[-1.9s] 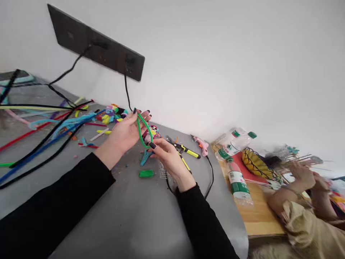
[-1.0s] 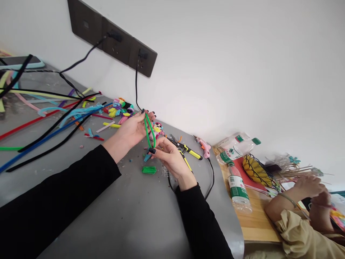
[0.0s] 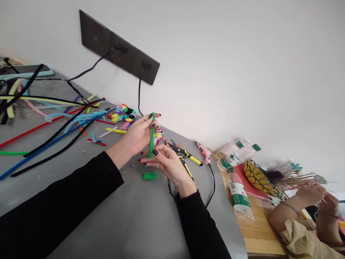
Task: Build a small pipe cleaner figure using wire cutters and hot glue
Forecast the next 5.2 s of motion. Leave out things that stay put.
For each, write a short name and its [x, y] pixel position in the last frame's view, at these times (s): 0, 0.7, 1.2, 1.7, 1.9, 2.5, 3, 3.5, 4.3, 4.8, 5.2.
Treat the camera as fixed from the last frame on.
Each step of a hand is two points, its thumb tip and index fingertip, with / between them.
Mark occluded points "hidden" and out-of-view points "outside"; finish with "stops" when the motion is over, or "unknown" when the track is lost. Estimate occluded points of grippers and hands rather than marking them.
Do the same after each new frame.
left hand: [155, 117]/[158, 115] [159, 119]/[162, 117] [161, 122]/[166, 118] [152, 118]/[151, 116] [147, 118]/[142, 113] [150, 117]/[150, 115] [154, 118]/[151, 115] [153, 120]/[152, 116] [153, 120]/[153, 118] [152, 120]/[147, 119] [149, 117]/[150, 117]
right hand: [154, 152]/[154, 152] [155, 151]/[154, 158] [154, 152]/[155, 160] [156, 148]/[152, 157] [158, 145]/[153, 154] [157, 150]/[153, 146] [154, 153]/[147, 155] [153, 157]/[149, 157] [152, 158]/[153, 160] [151, 156]/[154, 159] [150, 150]/[151, 153]

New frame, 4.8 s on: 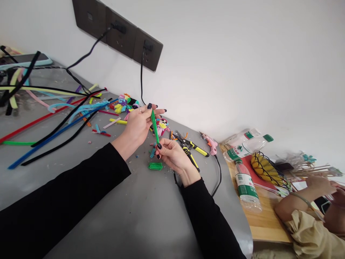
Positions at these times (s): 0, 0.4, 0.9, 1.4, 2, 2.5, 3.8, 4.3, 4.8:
long folded green pipe cleaner: [155, 127] [154, 124] [158, 135] [161, 138] [163, 138] [161, 140] [158, 138] [158, 138] [159, 140]
left hand: [155, 109]/[150, 109] [153, 107]/[154, 106] [161, 113]/[165, 114] [175, 115]/[170, 121] [177, 116]/[173, 122] [178, 116]/[172, 125] [170, 113]/[168, 119] [168, 112]/[167, 118] [176, 114]/[170, 122]
right hand: [156, 147]/[159, 150] [155, 141]/[156, 144] [169, 133]/[167, 132] [175, 131]/[171, 133] [177, 134]/[176, 136] [177, 131]/[173, 133] [180, 129]/[178, 131] [174, 131]/[170, 132] [174, 131]/[173, 135]

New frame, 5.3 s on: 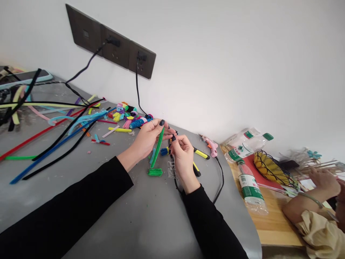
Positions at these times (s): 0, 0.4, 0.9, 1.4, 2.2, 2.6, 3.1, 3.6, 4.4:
long folded green pipe cleaner: [158, 146] [158, 145] [158, 145] [157, 148] [155, 149] [154, 150] [155, 153] stops
left hand: [169, 122]/[168, 127] [161, 123]/[165, 124] [160, 121]/[164, 124] [166, 123]/[166, 127] [163, 125]/[165, 126] [167, 126]/[167, 128] [169, 127]/[167, 130] [168, 129]/[166, 131] [164, 130]/[165, 129]
right hand: [172, 137]/[174, 142] [173, 135]/[170, 137] [172, 135]/[168, 137] [172, 136]/[171, 141] [166, 142]/[159, 139] [164, 143]/[156, 140] [160, 145]/[155, 144] [158, 148]/[156, 148] [158, 147]/[154, 144]

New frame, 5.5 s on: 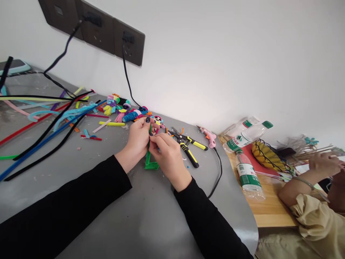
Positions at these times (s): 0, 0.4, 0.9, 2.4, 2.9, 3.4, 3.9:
left hand: [151, 120]/[154, 122] [157, 120]/[156, 121] [155, 119]/[154, 118] [157, 124]/[154, 122] [159, 124]/[156, 122] [160, 124]/[156, 124] [157, 124]/[157, 125]
right hand: [152, 139]/[148, 145] [156, 137]/[151, 143] [160, 136]/[150, 134] [160, 135]/[153, 137] [155, 137]/[148, 136] [154, 140]/[149, 139] [156, 139]/[154, 136]

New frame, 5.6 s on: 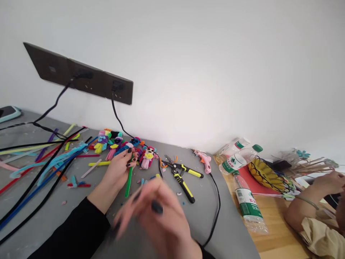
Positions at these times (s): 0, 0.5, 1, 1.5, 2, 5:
long folded green pipe cleaner: [129, 178] [129, 182] [126, 179] [121, 175] [121, 173] hidden
left hand: [137, 152]/[133, 149] [139, 153]/[135, 152] [142, 148]/[136, 151] [133, 140]/[132, 148] [133, 141]/[130, 150] unknown

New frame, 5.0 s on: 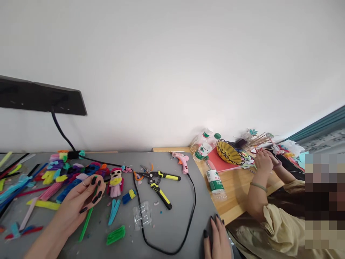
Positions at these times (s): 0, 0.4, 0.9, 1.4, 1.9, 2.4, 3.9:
long folded green pipe cleaner: hidden [91, 215] [99, 210] [70, 247] outside outside [110, 258]
right hand: [204, 231]/[209, 213] [197, 230]/[207, 213] [199, 215]/[206, 202] [174, 229]/[171, 213] outside outside outside

